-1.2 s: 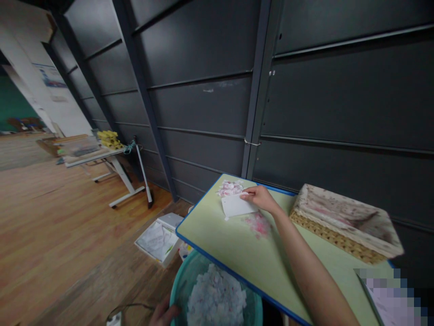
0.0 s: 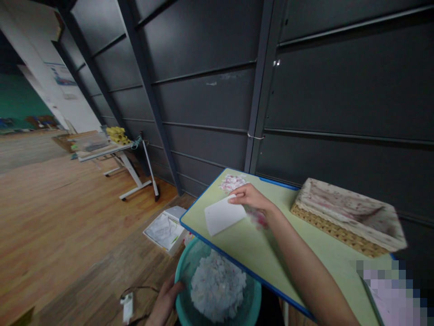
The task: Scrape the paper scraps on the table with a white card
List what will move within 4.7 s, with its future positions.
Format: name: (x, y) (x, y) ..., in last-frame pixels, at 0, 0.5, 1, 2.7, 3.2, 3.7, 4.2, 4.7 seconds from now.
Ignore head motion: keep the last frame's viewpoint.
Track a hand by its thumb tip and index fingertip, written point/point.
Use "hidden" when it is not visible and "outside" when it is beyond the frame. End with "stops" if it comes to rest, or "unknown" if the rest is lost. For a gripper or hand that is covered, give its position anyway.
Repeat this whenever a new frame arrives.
white card: (224, 215) (232, 199) (248, 199) (205, 224) (241, 222) (241, 208) (235, 251) (241, 228)
teal plastic basket of paper scraps: (218, 285) (220, 290) (219, 282) (212, 294) (221, 301) (218, 289) (218, 283) (217, 282)
left hand: (181, 282)/(189, 276) (186, 287)/(193, 275) (190, 281)/(195, 273) (187, 297)/(188, 292) (191, 301)/(195, 297) (190, 293)/(194, 290) (191, 287)/(194, 288) (190, 286)/(193, 283)
right hand: (229, 204)/(228, 204) (238, 191)/(239, 189) (257, 202)/(263, 204) (205, 241)/(203, 228) (246, 241)/(241, 226) (248, 209)/(244, 205) (247, 255)/(240, 248) (254, 231)/(252, 222)

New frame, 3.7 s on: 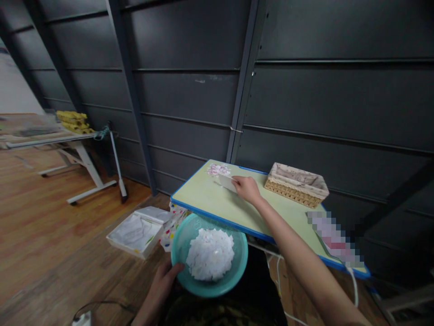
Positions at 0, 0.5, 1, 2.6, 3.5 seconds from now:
white card: (228, 183) (228, 208) (231, 194) (216, 176) (213, 169)
right hand: (234, 182)/(230, 181) (239, 208)/(231, 207) (242, 192)/(239, 189) (223, 175)/(222, 172) (219, 169)/(217, 166)

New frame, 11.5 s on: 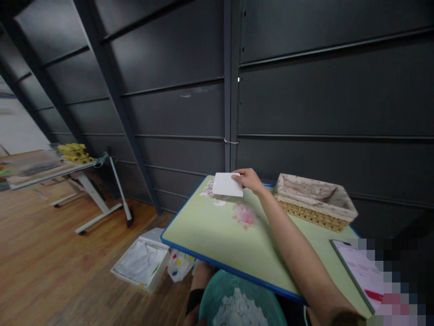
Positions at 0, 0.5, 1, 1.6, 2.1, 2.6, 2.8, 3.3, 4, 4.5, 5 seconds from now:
white card: (227, 185) (230, 197) (229, 200) (229, 201) (229, 204) (225, 204) (224, 207) (229, 205) (227, 209) (226, 212) (221, 238)
teal plastic basket of paper scraps: hidden outside (228, 321) (214, 312) (212, 315) (213, 313) (212, 314) (213, 313) (212, 313) stops
right hand: (234, 178)/(231, 177) (238, 197)/(236, 190) (238, 198)/(235, 192) (238, 197)/(234, 191) (237, 196)/(234, 192) (232, 198)/(229, 193) (232, 199)/(229, 195) (238, 196)/(234, 193) (235, 199)/(232, 196) (235, 201)/(231, 198) (222, 221)/(218, 218)

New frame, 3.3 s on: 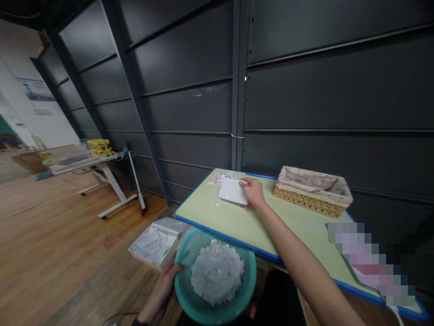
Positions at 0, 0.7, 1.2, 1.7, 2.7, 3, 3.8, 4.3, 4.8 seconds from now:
white card: (233, 191) (231, 194) (231, 196) (225, 215) (227, 193) (227, 200) (223, 215) (237, 185) (239, 188)
right hand: (241, 183)/(238, 181) (238, 185)/(236, 184) (238, 187)/(235, 185) (226, 201)/(223, 200) (235, 186)/(233, 184) (233, 191)/(231, 189) (226, 205)/(222, 204) (244, 180)/(243, 178) (247, 180)/(246, 179)

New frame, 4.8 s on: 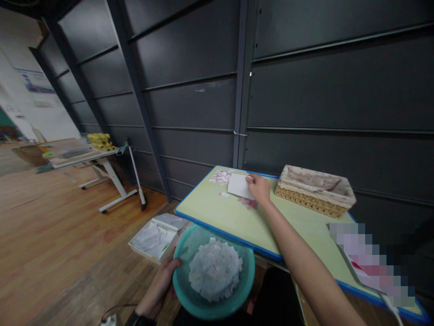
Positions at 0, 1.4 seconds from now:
right hand: (249, 179)/(247, 177) (239, 181)/(238, 177)

